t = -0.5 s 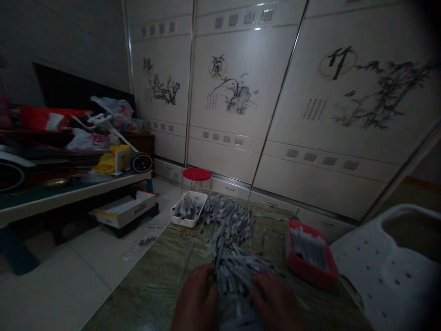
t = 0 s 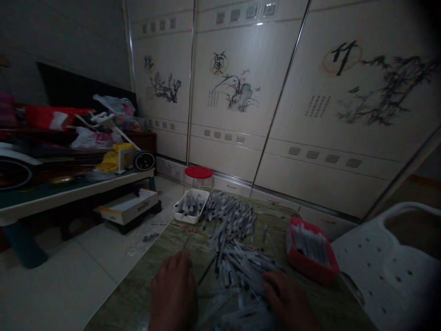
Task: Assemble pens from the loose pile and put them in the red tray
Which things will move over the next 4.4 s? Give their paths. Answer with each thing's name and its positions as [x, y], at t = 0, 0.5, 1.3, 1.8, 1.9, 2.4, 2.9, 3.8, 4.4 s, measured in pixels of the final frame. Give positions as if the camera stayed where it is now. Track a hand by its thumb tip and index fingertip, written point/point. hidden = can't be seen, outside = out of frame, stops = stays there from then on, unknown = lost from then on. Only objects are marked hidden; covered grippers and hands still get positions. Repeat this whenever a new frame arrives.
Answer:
gray translucent pen: hidden hidden hidden hidden hidden [236, 284] [221, 267] stops
thin pen refill: [185, 246] [210, 259] [208, 255] hidden hidden hidden hidden hidden hidden
left hand: [188, 269]/[190, 256] [201, 283]/[209, 288] [201, 275]/[205, 258] [206, 277]/[211, 261] [209, 274]/[211, 260] [235, 275]/[237, 272] [212, 258]/[213, 261] stops
right hand: [268, 284]/[262, 280] [276, 290]/[272, 288] [275, 306]/[273, 307] [274, 298]/[274, 306] [273, 296]/[272, 307] [262, 293]/[259, 315] [280, 301]/[277, 303] [285, 311]/[282, 312] [286, 308]/[285, 318]

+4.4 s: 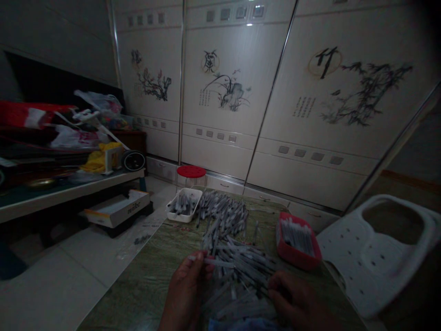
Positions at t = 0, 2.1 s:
gray translucent pen: [210, 262] [224, 277]
left hand: [205, 254]/[207, 255] [219, 263]/[226, 270]

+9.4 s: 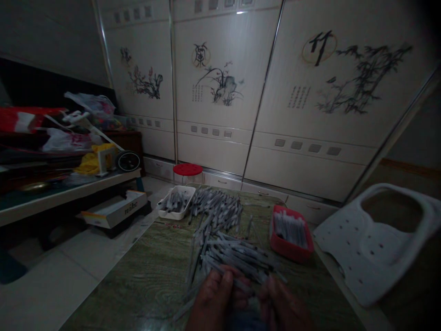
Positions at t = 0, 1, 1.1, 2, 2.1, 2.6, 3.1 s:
gray translucent pen: [238, 280] [214, 245] [215, 245] [253, 274] [255, 275] [256, 282] [256, 284]
left hand: [231, 270]/[235, 277] [225, 262]/[220, 252] [224, 262]/[218, 254] [231, 276]/[234, 276] [232, 278]/[235, 278] [236, 281]/[237, 283] [238, 282]/[238, 286]
right hand: [275, 273]/[267, 299] [282, 286]/[275, 284] [281, 284]/[276, 285] [284, 273]/[286, 277] [286, 272]/[286, 275] [283, 276]/[283, 280] [279, 278]/[277, 279]

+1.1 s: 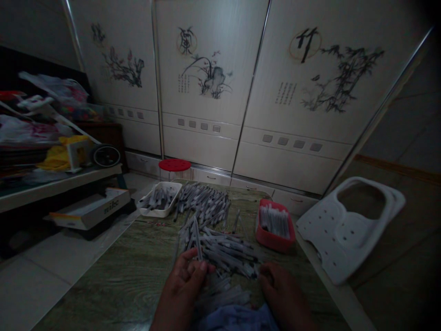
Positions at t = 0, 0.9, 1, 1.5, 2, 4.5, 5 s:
gray translucent pen: [198, 242] [236, 269] [238, 269] [239, 276] [239, 279] [241, 268] [263, 233]
left hand: [207, 259]/[201, 251] [213, 273]/[218, 272] [214, 274]/[219, 274] [218, 277]/[220, 279] [221, 278]/[221, 282] [221, 269]/[224, 275] unknown
right hand: [264, 275]/[260, 276] [266, 265]/[268, 269] [268, 264]/[268, 267] [265, 268]/[266, 271] [261, 271]/[259, 271] [257, 266]/[252, 258] unknown

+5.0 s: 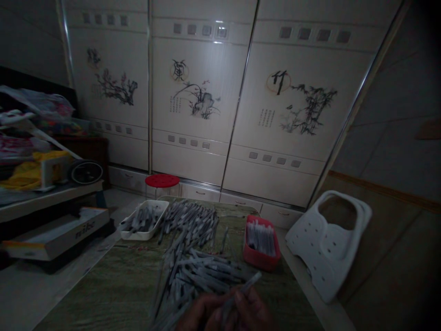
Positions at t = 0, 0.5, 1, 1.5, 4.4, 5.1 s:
gray translucent pen: [248, 253] [261, 230] [259, 230] hidden hidden hidden

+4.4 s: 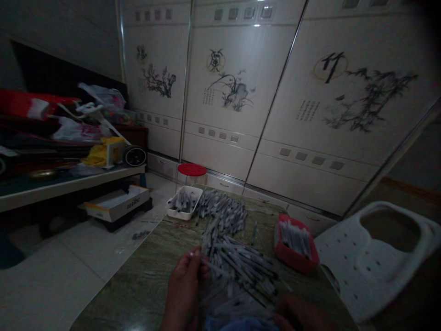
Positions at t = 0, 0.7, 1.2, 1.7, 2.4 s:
gray translucent pen: [214, 268] [218, 271] [230, 273] [225, 266] [226, 264]
left hand: [202, 250]/[203, 250] [209, 252]/[209, 251] [227, 261]/[222, 255] [224, 260]/[220, 258] [219, 262]/[219, 257]

